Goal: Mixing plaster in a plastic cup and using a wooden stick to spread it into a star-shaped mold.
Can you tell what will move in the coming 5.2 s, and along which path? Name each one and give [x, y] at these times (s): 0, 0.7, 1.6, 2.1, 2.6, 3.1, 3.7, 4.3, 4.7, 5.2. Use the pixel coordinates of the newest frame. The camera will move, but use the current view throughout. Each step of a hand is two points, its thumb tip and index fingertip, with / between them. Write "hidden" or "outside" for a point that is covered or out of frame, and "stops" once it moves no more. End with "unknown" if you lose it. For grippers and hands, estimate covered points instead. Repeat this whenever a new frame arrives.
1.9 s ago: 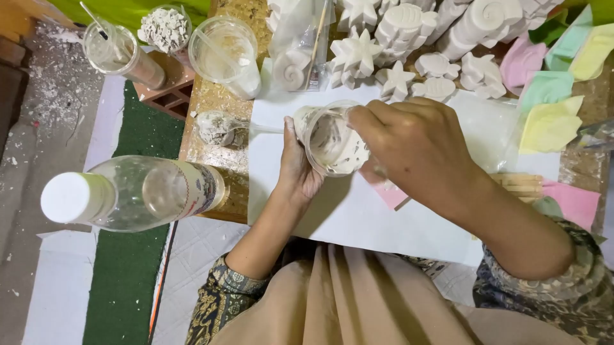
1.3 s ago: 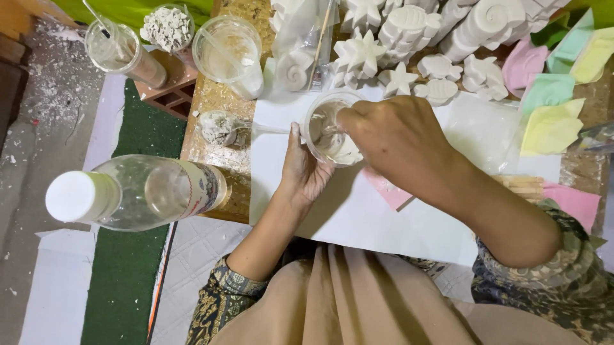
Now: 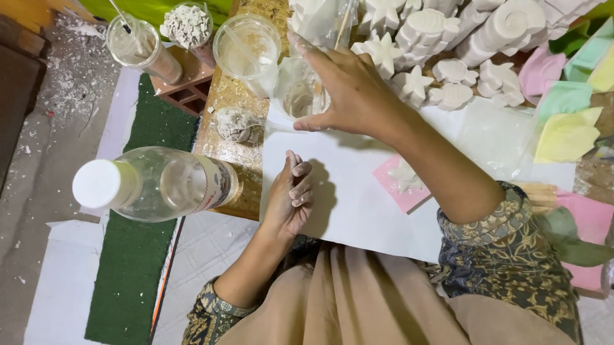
clear plastic spoon: [261, 127] [261, 127] [261, 127] [377, 189] [456, 182] [439, 182] [430, 183] [426, 182] [430, 177] [433, 183]
pink square star mold: [405, 179] [405, 179] [405, 179] [405, 179] [405, 179] [420, 178] [416, 174] stops
left hand: [288, 155]/[298, 166] [333, 156]/[328, 164] [286, 144]/[272, 123] [408, 213]/[412, 203] [382, 169]/[375, 159] [388, 166]/[387, 168] [392, 150]/[391, 151] [390, 147]/[393, 146] [387, 155]/[391, 155] [392, 148]/[396, 152]
right hand: [297, 131]/[297, 34] [466, 131]/[466, 126] [439, 182]/[437, 169] [404, 220]/[417, 209] [469, 213]/[463, 204] [452, 211]/[447, 199] [449, 204]/[443, 200] [447, 205]/[441, 208] [452, 195]/[443, 199] [466, 205]/[455, 207]

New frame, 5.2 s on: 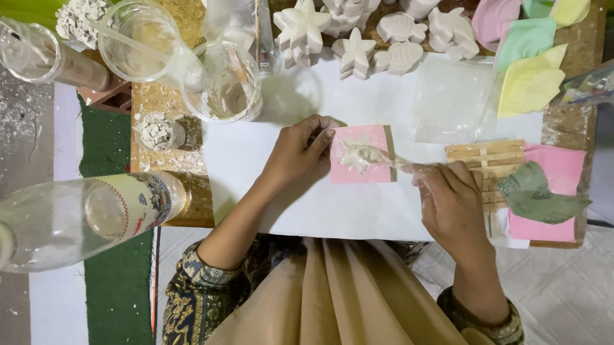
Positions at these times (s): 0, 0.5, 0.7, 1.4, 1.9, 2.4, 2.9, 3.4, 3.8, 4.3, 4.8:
clear plastic spoon: [386, 160] [391, 163] [398, 153] [400, 158] [383, 170] [379, 174] [379, 143] [262, 94] [254, 92] [260, 80] [344, 80]
pink square star mold: [361, 154] [361, 154] [361, 153] [360, 152] [365, 155] [372, 160] [351, 155] [301, 155] stops
left hand: [334, 130]/[341, 133] [334, 131]/[340, 134] [333, 135]/[339, 134] [329, 157]/[327, 150] [336, 165]/[334, 155] [348, 175]/[340, 166] [320, 158]/[313, 149] [253, 135]/[211, 144] [265, 106]/[180, 71] [265, 101]/[190, 66] [268, 128]/[191, 105]
right hand: [423, 178]/[413, 182] [430, 183]/[415, 181] [427, 180]/[417, 185] [416, 193]/[407, 176] [400, 201]/[390, 179] [396, 205]/[384, 177] [414, 188]/[397, 158] [310, 123]/[298, 108] [295, 109]/[289, 101] [303, 104]/[299, 96] [383, 109]/[371, 103]

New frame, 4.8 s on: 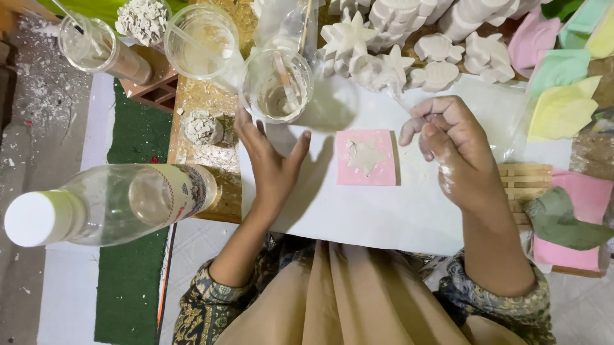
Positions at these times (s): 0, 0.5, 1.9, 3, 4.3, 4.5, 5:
clear plastic spoon: [391, 93] [394, 135] [399, 140] [381, 164] [389, 176] stops
left hand: [307, 132]/[238, 105] [345, 177]/[334, 153] [339, 126]/[344, 123] [329, 166]/[331, 152] [341, 181]/[328, 152] [328, 157]/[329, 143] [339, 183]/[336, 180]
right hand: [427, 123]/[414, 117] [427, 149]/[409, 136] [420, 146]/[418, 147] [402, 175]/[400, 177] [402, 193]/[400, 201] [410, 194]/[405, 192] [404, 199]/[403, 198]

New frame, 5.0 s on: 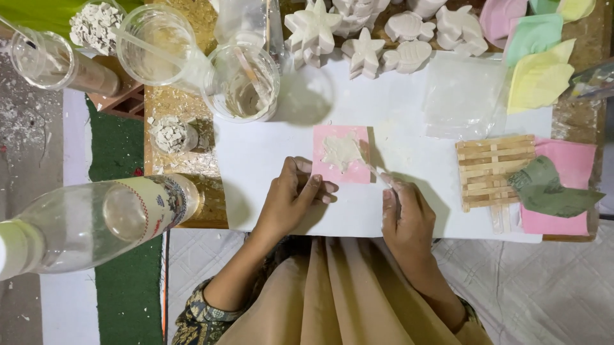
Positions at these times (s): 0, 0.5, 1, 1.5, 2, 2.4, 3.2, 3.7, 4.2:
clear plastic spoon: [369, 166] [367, 171] [365, 169] [371, 171] [379, 173] [354, 184] [356, 173] [351, 178] [352, 169]
left hand: [319, 177]/[316, 174] [312, 175]/[313, 177] [310, 169]/[311, 168] [314, 176]/[313, 165] [335, 189]/[320, 170] [306, 155]/[308, 146] [307, 161]/[311, 159] stops
right hand: [385, 186]/[385, 185] [382, 184]/[377, 188] [377, 181]/[375, 187] [380, 184]/[379, 190] [394, 191]/[386, 187] [372, 204]/[366, 199] [368, 185]/[371, 195] [371, 193]/[370, 193] [372, 179]/[371, 181]

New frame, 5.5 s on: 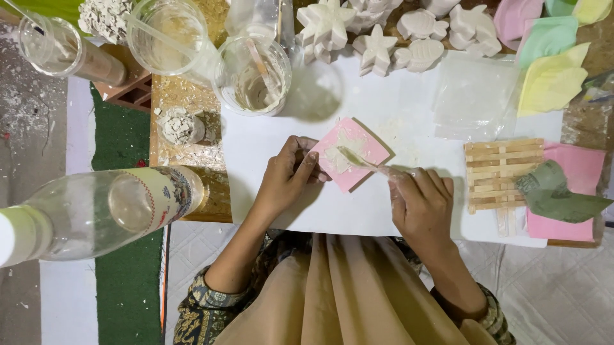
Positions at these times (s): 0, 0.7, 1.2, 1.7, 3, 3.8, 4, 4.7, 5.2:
clear plastic spoon: [367, 165] [362, 161] [354, 162] [357, 148] [366, 144] [387, 138] [386, 126] [370, 138] [375, 135]
pink square star mold: [349, 154] [349, 153] [348, 153] [345, 152] [341, 150] [350, 146] [356, 144] [351, 141] [351, 140]
left hand: [316, 154]/[319, 151] [315, 153]/[319, 149] [310, 152]/[317, 148] [308, 152]/[316, 148] [310, 164]/[307, 149] [320, 149]/[332, 141] [325, 135]/[338, 130] [328, 107]/[335, 102] [319, 138]/[313, 126]
right hand: [393, 177]/[389, 178] [383, 175]/[381, 180] [374, 173]/[373, 177] [382, 156]/[379, 162] [385, 155]/[387, 158] [412, 147]/[411, 158] [408, 135]/[406, 140] [397, 144]/[395, 146] [402, 139]/[396, 141]

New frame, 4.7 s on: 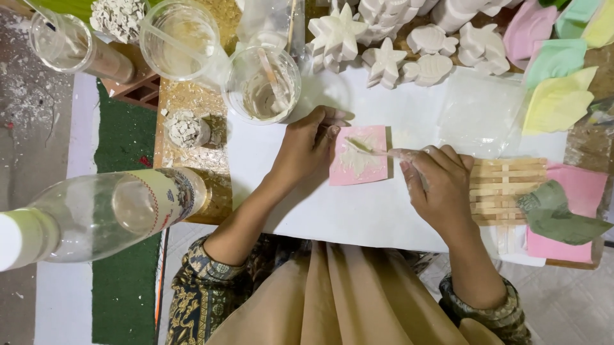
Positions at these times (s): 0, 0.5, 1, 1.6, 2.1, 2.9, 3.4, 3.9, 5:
clear plastic spoon: [377, 152] [383, 149] [387, 135] [383, 133] [380, 144] [370, 168] [367, 174] [372, 172] [376, 162]
left hand: [338, 120]/[345, 115] [327, 150]/[322, 137] [331, 171]/[329, 145] [324, 158]/[328, 136] [322, 145]/[326, 132] [322, 142]/[325, 129] [322, 140]/[326, 127] [322, 144]/[325, 131] [322, 152]/[328, 137]
right hand: [404, 160]/[402, 162] [410, 156]/[404, 157] [410, 144]/[403, 144] [405, 140]/[398, 140] [407, 151]/[400, 152] [395, 175]/[390, 177] [390, 182]/[385, 182] [397, 183]/[393, 182] [399, 176]/[395, 177]

